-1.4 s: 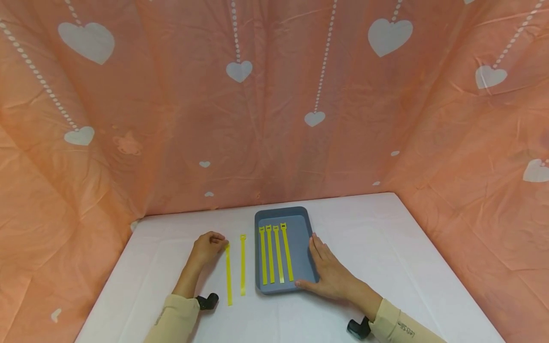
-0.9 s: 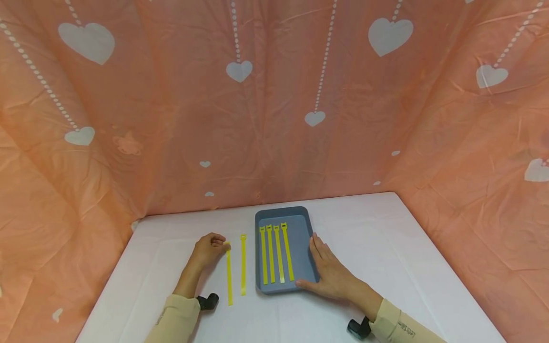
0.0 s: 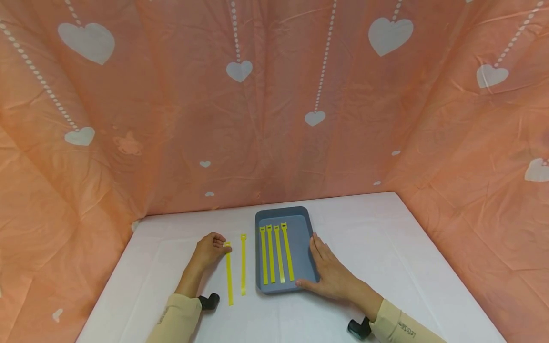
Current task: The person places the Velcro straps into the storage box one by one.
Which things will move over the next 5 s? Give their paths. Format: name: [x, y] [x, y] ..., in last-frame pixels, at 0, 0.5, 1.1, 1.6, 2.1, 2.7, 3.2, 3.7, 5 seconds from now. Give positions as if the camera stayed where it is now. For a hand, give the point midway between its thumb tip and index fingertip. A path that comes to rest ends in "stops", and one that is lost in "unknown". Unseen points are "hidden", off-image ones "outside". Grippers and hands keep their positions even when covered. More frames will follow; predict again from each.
yellow Velcro strap: [229, 273] [229, 273] [230, 272] [224, 270] [214, 270] [215, 264] [217, 258] [225, 247] [257, 232]
left hand: [224, 247] [224, 247] [225, 248] [224, 244] [222, 242] [221, 234] [219, 227] [222, 219] [253, 206]

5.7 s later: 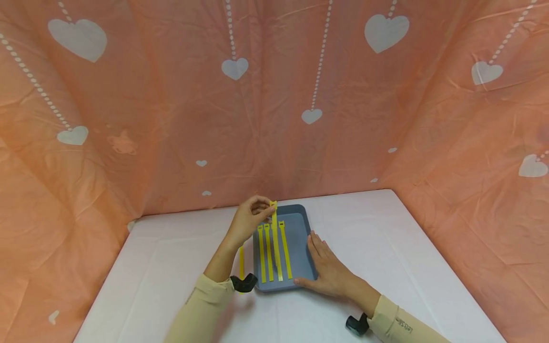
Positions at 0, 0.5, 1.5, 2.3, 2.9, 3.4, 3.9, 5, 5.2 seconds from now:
yellow Velcro strap: [275, 233] [287, 237] [294, 242] [294, 245] [294, 248] stops
left hand: [271, 207] [283, 211] [287, 214] [286, 220] [285, 223] [285, 224] [285, 224] [284, 220] [281, 217]

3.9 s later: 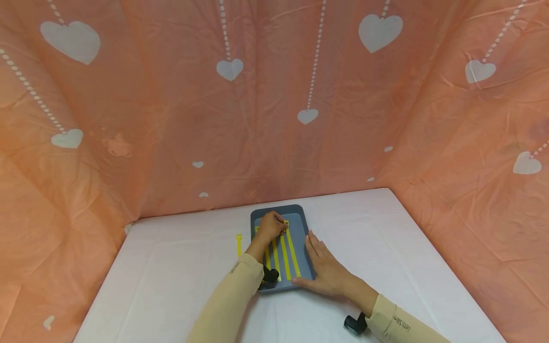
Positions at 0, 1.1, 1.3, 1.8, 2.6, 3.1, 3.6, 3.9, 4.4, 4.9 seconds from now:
yellow Velcro strap: [239, 247] [239, 247] [239, 247] [239, 247] [239, 247] [239, 247] [239, 247] [238, 264] stops
left hand: [282, 225] [281, 220] [278, 218] [262, 215] [237, 224] [233, 230] [235, 235] stops

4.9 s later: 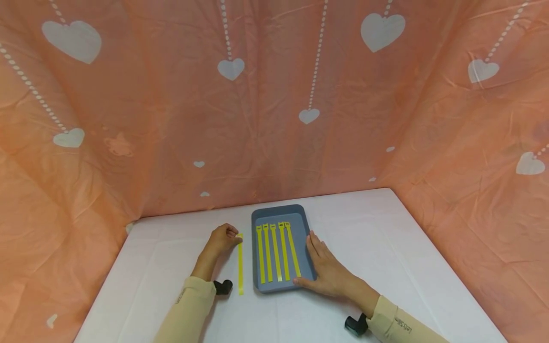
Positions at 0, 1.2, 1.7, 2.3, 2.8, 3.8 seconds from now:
yellow Velcro strap: [241, 264] [240, 264] [238, 263] [235, 261] [232, 260] [230, 241]
left hand: [236, 238] [235, 237] [232, 235] [229, 234] [226, 229] [225, 212]

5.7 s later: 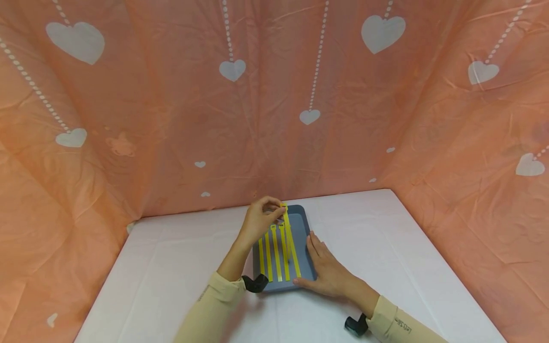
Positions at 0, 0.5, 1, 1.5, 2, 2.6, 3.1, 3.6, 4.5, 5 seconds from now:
yellow Velcro strap: [287, 231] [299, 236] [297, 234] [297, 236] [300, 242] [301, 245] [302, 247] stops
left hand: [282, 208] [292, 212] [287, 208] [287, 208] [291, 214] [292, 218] stops

